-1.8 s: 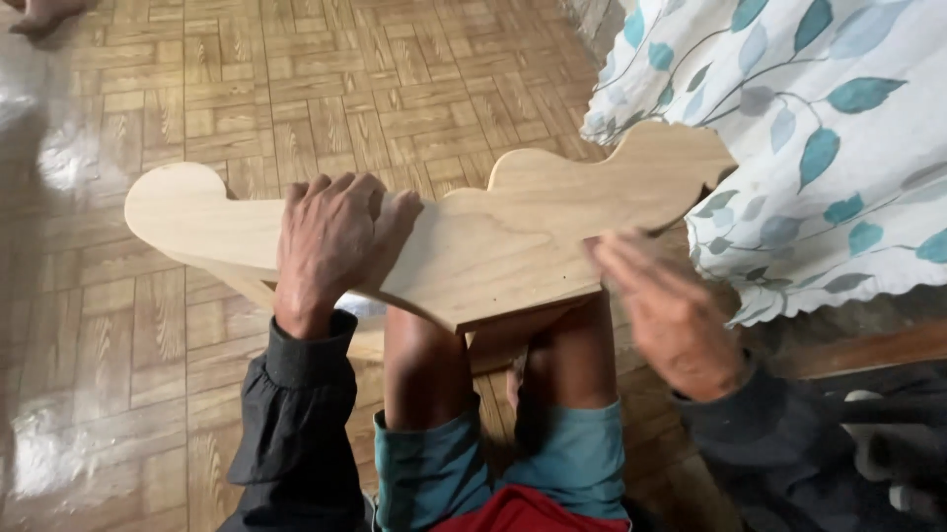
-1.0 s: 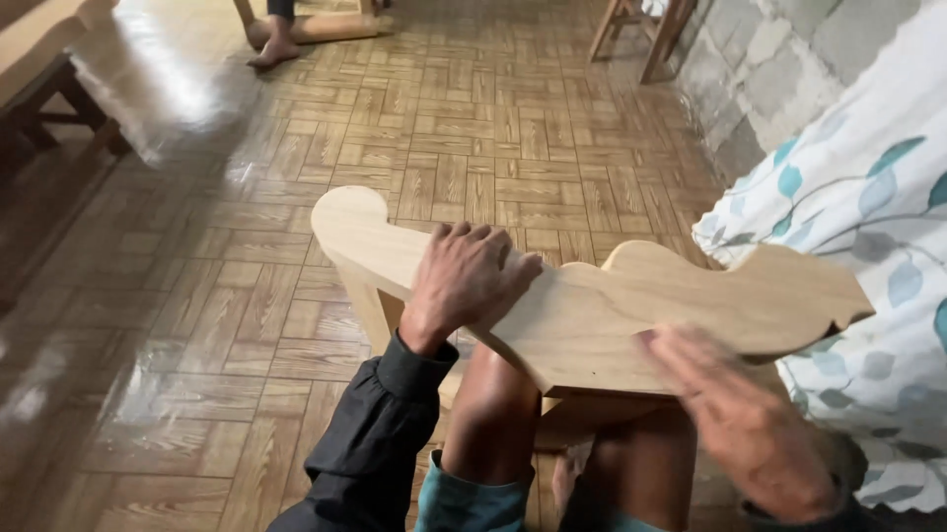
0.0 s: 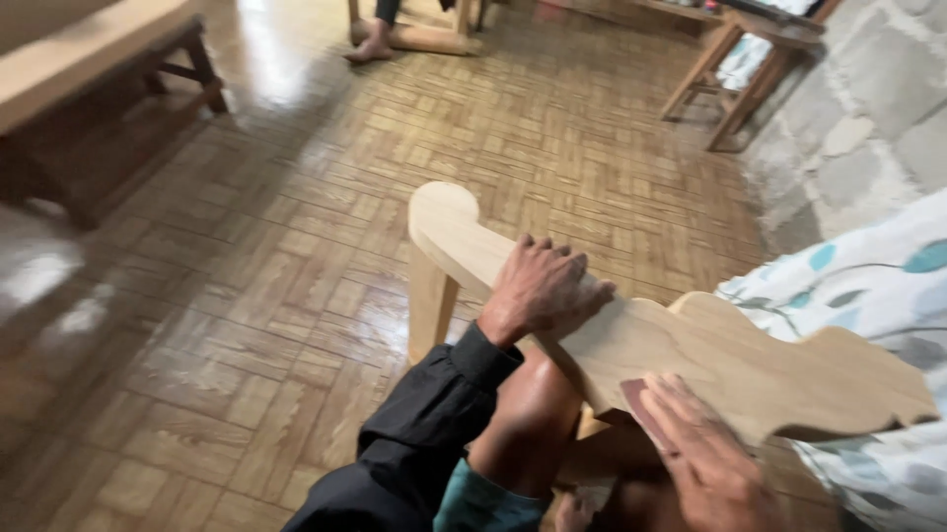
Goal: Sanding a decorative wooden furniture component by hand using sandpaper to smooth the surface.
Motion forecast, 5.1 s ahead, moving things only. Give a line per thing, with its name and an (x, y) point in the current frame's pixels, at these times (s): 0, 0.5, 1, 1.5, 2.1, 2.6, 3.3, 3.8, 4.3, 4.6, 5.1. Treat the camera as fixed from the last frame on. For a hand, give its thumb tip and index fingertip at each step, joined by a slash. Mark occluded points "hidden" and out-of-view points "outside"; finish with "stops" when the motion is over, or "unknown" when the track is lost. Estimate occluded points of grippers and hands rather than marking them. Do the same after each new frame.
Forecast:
folded reddish-brown sandpaper: (639, 399) (645, 388) (725, 374) (770, 385) (741, 398) (603, 372) (638, 383) (585, 368) (591, 390) (739, 412) (659, 368)
left hand: (615, 286)/(572, 280) (614, 284)/(574, 283) (611, 285)/(573, 284) (606, 282)/(574, 286) (599, 272)/(575, 281) (599, 275)/(571, 288) (602, 280)/(572, 284) (607, 280)/(574, 280) (607, 285)/(580, 282) (612, 289)/(578, 299) outside/(782, 453)
right hand: (669, 437)/(645, 396) (672, 431)/(650, 382) (747, 422)/(745, 378) (789, 430)/(777, 386) (759, 447)/(738, 398) (640, 423)/(602, 377) (661, 420)/(639, 388) (613, 415)/(583, 372) (627, 447)/(591, 396) (750, 460)/(737, 418) (853, 405)/(853, 354)

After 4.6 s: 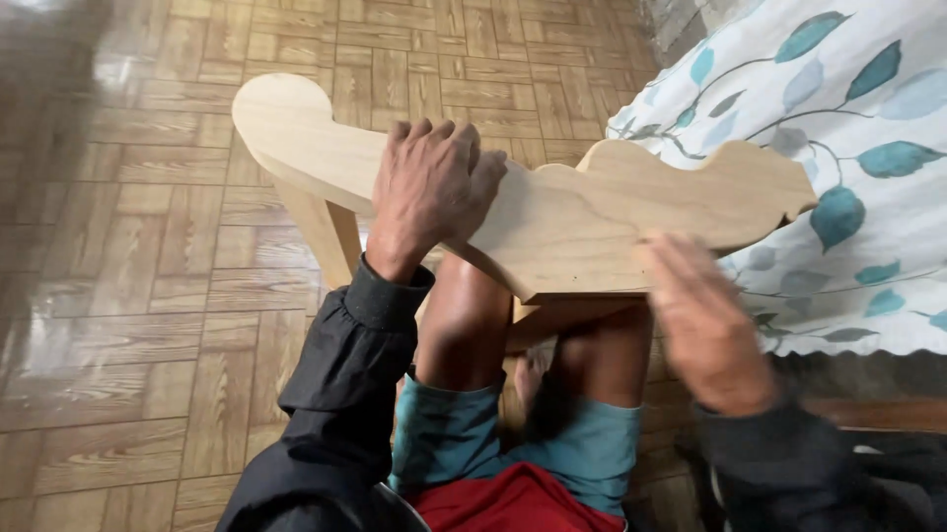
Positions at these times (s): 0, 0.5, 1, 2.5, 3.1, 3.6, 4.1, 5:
folded reddish-brown sandpaper: (645, 251) (561, 231) (471, 210) hidden hidden hidden hidden (258, 174)
left hand: (497, 156)/(465, 177) (689, 390)/(687, 279) (561, 319)/(489, 276) (203, 116)/(273, 127) (210, 126)/(274, 138) (208, 126)/(275, 135) (223, 135)/(281, 143) (224, 130)/(275, 138)
right hand: (660, 294)/(644, 259) (746, 213)/(744, 160) (512, 244)/(469, 210) (272, 167)/(227, 144) (261, 104)/(220, 83) (260, 130)/(216, 106) (266, 98)/(234, 76) (311, 206)/(260, 183)

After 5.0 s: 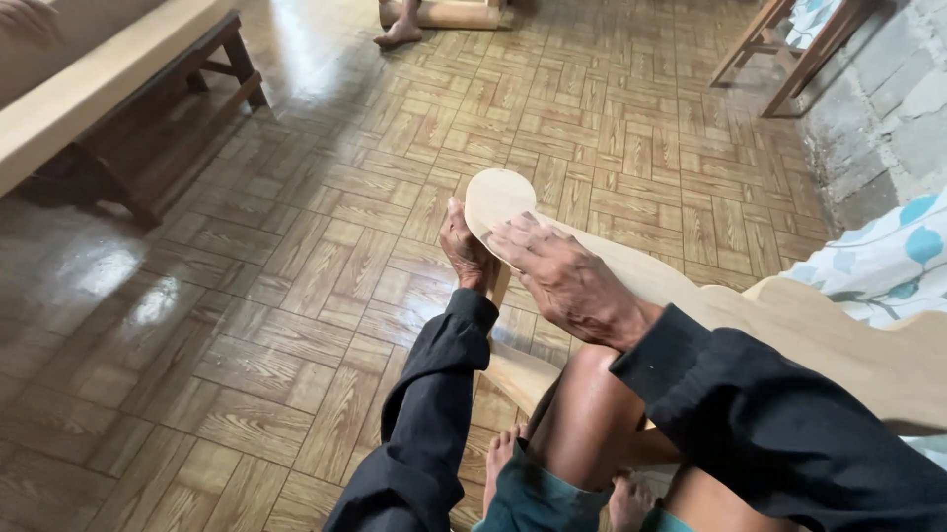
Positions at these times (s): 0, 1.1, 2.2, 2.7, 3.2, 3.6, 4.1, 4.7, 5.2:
folded reddish-brown sandpaper: (490, 239) (753, 373) (633, 331) (630, 332) (498, 243) (605, 304) (499, 201) (597, 274) (653, 306)
left hand: (453, 201)/(482, 213) (451, 201)/(472, 217) (529, 164)/(507, 185) (520, 168)/(514, 182) (498, 140)/(506, 181) (491, 137)/(517, 176) (475, 130)/(493, 135) (506, 153)/(506, 175) (557, 171)/(530, 179)
right hand: (519, 272)/(488, 246) (796, 429)/(754, 377) (670, 384)/(613, 349) (651, 392)/(612, 359) (521, 287)/(495, 263) (623, 365)/(589, 332) (510, 222)/(495, 211) (624, 310)/(582, 276) (851, 356)/(841, 319)

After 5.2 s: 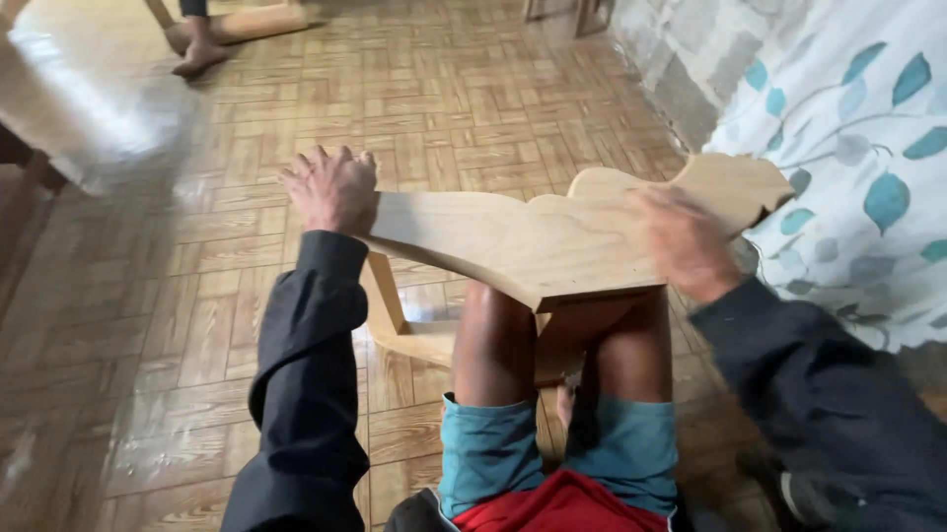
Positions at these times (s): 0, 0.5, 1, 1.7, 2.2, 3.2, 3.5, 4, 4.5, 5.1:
folded reddish-brown sandpaper: (475, 244) (531, 254) (594, 266) (663, 224) (560, 210) hidden hidden (579, 282) (612, 263) hidden
left hand: (364, 153)/(349, 169) (376, 150)/(351, 174) (375, 150)/(356, 173) (377, 152)/(353, 180) (377, 153)/(351, 172) (368, 152)/(353, 181) (368, 153)/(351, 179) (368, 192)/(361, 183) (375, 157)/(352, 185) (374, 156)/(352, 175)
right hand: (644, 222)/(629, 195) (708, 219)/(681, 196) (620, 307)/(576, 281) (705, 249)/(683, 220) (582, 236)/(559, 215) (684, 221)/(658, 194) (630, 283)/(595, 252) (606, 306)/(576, 280) (643, 290)/(616, 264) (758, 176)/(743, 154)

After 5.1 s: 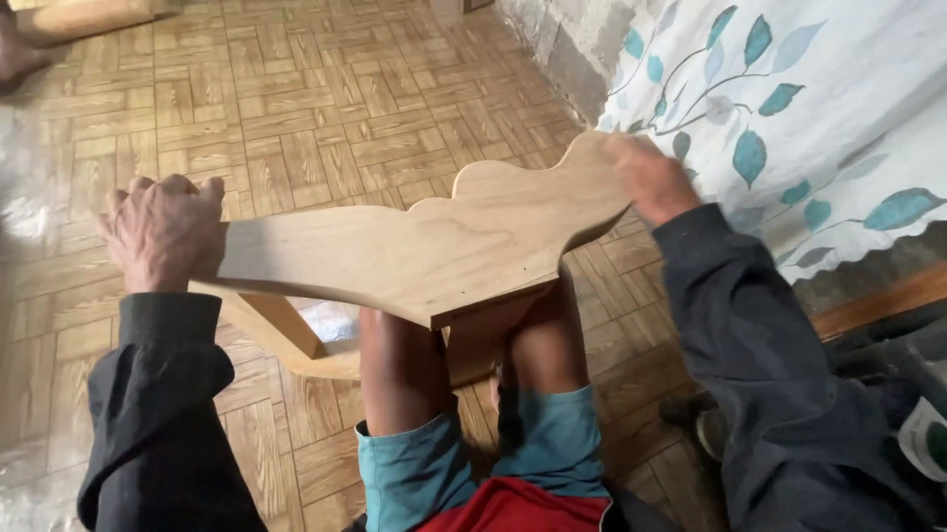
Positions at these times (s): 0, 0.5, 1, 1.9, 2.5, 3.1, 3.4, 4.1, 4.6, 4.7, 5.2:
folded reddish-brown sandpaper: hidden hidden (440, 196) (306, 223) (199, 245) (220, 286) (158, 245) (307, 268) (416, 285) (493, 274) (367, 292)
left hand: (214, 181)/(196, 205) (220, 179)/(197, 200) (213, 181)/(196, 201) (196, 175)/(193, 206) (131, 181)/(129, 183) (157, 181)/(181, 189) (146, 183)/(175, 200) (171, 201)/(188, 214) (180, 175)/(183, 206) (172, 174)/(189, 203) (165, 174)/(184, 209)
right hand: (632, 154)/(616, 133) (635, 152)/(624, 129) (450, 219)/(441, 210) (444, 275)/(395, 260) (237, 273)/(188, 262) (264, 293)/(206, 287) (198, 263)/(153, 253) (587, 233)/(562, 204) (455, 309)/(401, 294) (519, 299)/(474, 280) (418, 311)/(360, 298)

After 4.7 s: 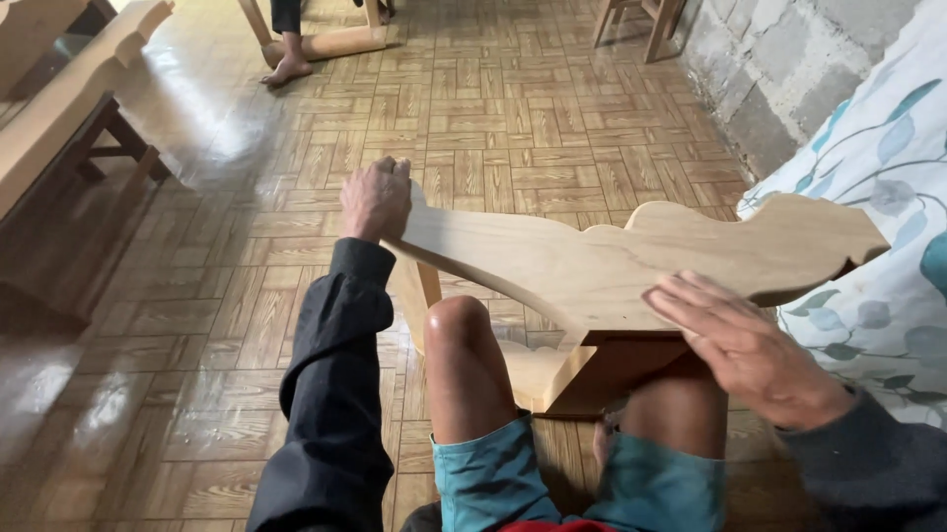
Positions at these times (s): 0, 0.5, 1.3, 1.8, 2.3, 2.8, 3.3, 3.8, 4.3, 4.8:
folded reddish-brown sandpaper: (658, 297) (539, 282) (564, 291) (579, 296) (563, 331) (647, 291) (667, 285) (470, 284) (593, 472) (556, 441)
right hand: (678, 328)/(639, 298) (578, 312)/(533, 286) (581, 270)/(555, 241) (609, 327)/(578, 288) (600, 368)/(571, 323) (658, 325)/(641, 290) (661, 319)/(654, 280) (482, 315)/(464, 281) (556, 444)/(613, 489) (641, 433)/outside

